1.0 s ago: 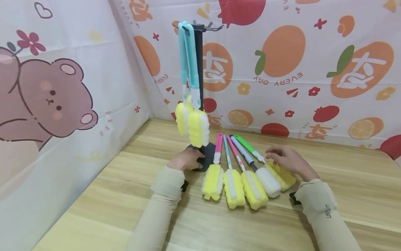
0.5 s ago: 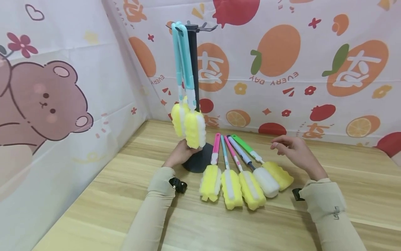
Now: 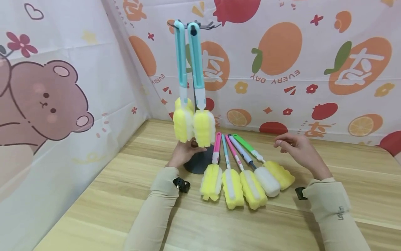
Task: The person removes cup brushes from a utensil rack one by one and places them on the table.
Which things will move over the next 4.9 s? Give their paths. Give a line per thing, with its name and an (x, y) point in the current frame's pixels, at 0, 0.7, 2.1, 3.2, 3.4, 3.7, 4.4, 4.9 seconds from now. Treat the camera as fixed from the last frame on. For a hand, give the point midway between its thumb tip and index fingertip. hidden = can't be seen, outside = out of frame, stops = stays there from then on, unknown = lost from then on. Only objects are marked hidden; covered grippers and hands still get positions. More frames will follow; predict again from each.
teal-handled yellow sponge brush: (199, 86) (215, 83) (210, 82) stops
teal-handled yellow sponge brush: (183, 84) (200, 88) stops
left hand: (193, 144) (198, 144) (188, 165) stops
right hand: (267, 142) (270, 141) (265, 142) (247, 125) (244, 123) (240, 119) (234, 113) (229, 111)

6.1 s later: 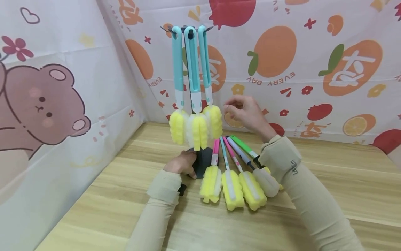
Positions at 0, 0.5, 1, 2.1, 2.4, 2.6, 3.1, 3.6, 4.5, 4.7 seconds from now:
teal-handled yellow sponge brush: (207, 85) (207, 85) (206, 85) (213, 84) (214, 83) (215, 83) (219, 84) (223, 87) (240, 92) (242, 93)
right hand: (214, 107) (210, 105) (199, 102) (203, 104) (204, 102) (205, 103) (207, 104) (212, 106) (230, 110) (232, 110)

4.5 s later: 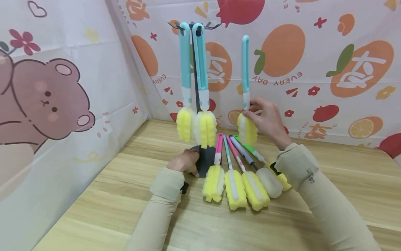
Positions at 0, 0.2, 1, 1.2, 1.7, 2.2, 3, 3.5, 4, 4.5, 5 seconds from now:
teal-handled yellow sponge brush: (246, 91) (247, 92) (251, 100) (252, 102) (255, 105) (257, 109) (259, 118) (260, 121) (261, 124) (263, 124) (265, 128)
right hand: (235, 109) (237, 110) (241, 116) (242, 117) (245, 118) (248, 120) (250, 125) (252, 129) (252, 132) (254, 132) (255, 133)

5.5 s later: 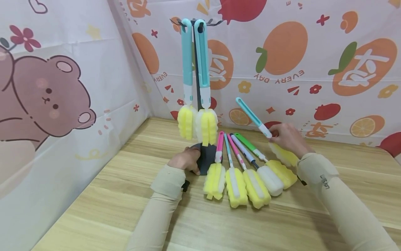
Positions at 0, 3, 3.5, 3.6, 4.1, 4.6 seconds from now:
teal-handled yellow sponge brush: (267, 132) (277, 157) stops
right hand: (258, 137) (270, 160) (270, 160) (270, 159) (268, 150) (263, 141)

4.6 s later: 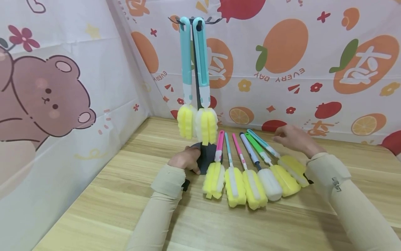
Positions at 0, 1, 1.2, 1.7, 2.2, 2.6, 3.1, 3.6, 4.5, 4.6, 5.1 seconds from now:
right hand: (263, 140) (259, 130) (258, 128) (255, 125) (250, 120) (243, 116) (238, 112) (228, 111) (205, 94) (201, 93) (190, 99)

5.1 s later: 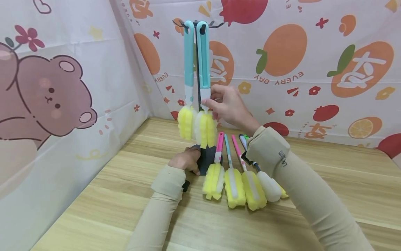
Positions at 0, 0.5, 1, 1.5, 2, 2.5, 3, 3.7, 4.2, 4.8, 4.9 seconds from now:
teal-handled yellow sponge brush: (205, 86) (205, 86) (206, 87) (208, 85) (209, 87) (218, 91) (231, 97) (244, 101) (253, 101) (260, 105) (262, 106)
right hand: (192, 100) (192, 104) (194, 105) (196, 104) (197, 104) (205, 108) (217, 110) (231, 111) (240, 111) (248, 112) (250, 113)

